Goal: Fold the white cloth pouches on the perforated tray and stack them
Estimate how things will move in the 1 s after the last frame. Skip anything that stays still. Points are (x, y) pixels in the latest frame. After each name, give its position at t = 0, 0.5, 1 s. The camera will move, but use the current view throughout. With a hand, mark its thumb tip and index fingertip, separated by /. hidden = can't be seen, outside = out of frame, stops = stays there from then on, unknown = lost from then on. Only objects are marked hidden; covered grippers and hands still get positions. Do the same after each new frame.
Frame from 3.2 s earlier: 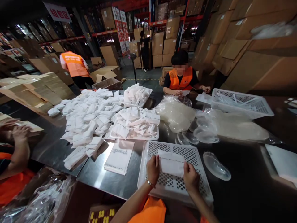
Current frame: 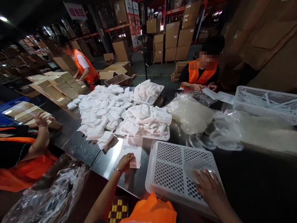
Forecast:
left hand: (128, 163)/(135, 159) (132, 161)/(137, 158) (137, 162)/(141, 155)

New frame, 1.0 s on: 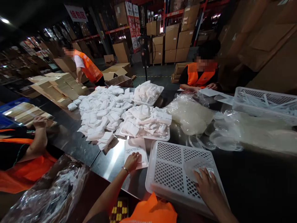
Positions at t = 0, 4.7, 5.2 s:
white cloth pouch: (136, 152) (180, 159) (183, 161)
left hand: (137, 163)/(141, 156) (176, 171)/(177, 179) (174, 168)/(173, 177)
right hand: (199, 181)/(194, 172) (180, 177)/(175, 179) unknown

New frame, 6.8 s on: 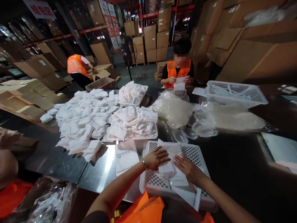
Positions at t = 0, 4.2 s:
left hand: (163, 166)/(171, 158) (120, 174)/(126, 167)
right hand: (185, 167)/(171, 161) (182, 135)/(182, 134)

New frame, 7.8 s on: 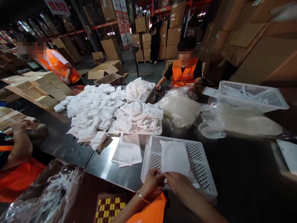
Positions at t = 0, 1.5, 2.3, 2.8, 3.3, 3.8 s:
white cloth pouch: (176, 161) (172, 164) (174, 170) (176, 166) (174, 169) (177, 158)
left hand: (168, 174)/(161, 176) (159, 164)/(172, 160) (185, 166)/(189, 154) (169, 178)/(177, 175) (166, 176)/(171, 176) (162, 152)/(163, 160)
right hand: (170, 180)/(164, 178) (203, 189)/(197, 183) (197, 202)/(198, 203) (190, 179)/(179, 174) (186, 180)/(177, 175) (192, 164)/(188, 167)

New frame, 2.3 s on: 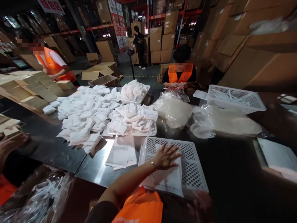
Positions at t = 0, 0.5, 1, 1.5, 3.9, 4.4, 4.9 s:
white cloth pouch: (168, 170) (170, 166) (169, 168) (171, 158) hidden hidden hidden
white cloth pouch: (122, 152) (122, 152) (122, 152) (122, 152) (123, 153) (127, 151) (158, 151)
clear silicone pad: hidden hidden hidden hidden (201, 131) (193, 150) (180, 180)
left hand: (178, 165)/(182, 153) (163, 177)/(171, 174) (160, 176)/(166, 176) (156, 153)/(157, 160) (119, 165)/(123, 159) (123, 145)/(126, 141) (164, 160)/(164, 161)
right hand: (190, 200)/(190, 200) (183, 177)/(173, 173) (180, 178)/(171, 174) (184, 162)/(181, 166) (199, 132)/(199, 136) unknown

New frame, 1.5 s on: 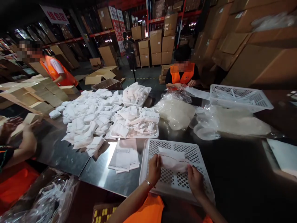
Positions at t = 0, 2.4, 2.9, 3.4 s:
white cloth pouch: (125, 155) (126, 156) (129, 154) (160, 154)
clear silicone pad: hidden (205, 132) (197, 153) (184, 185)
left hand: (158, 155)/(160, 163) (121, 168)/(126, 162) (125, 148)/(128, 144) (167, 163)/(167, 165)
right hand: (188, 165)/(185, 169) (202, 133)/(203, 138) unknown

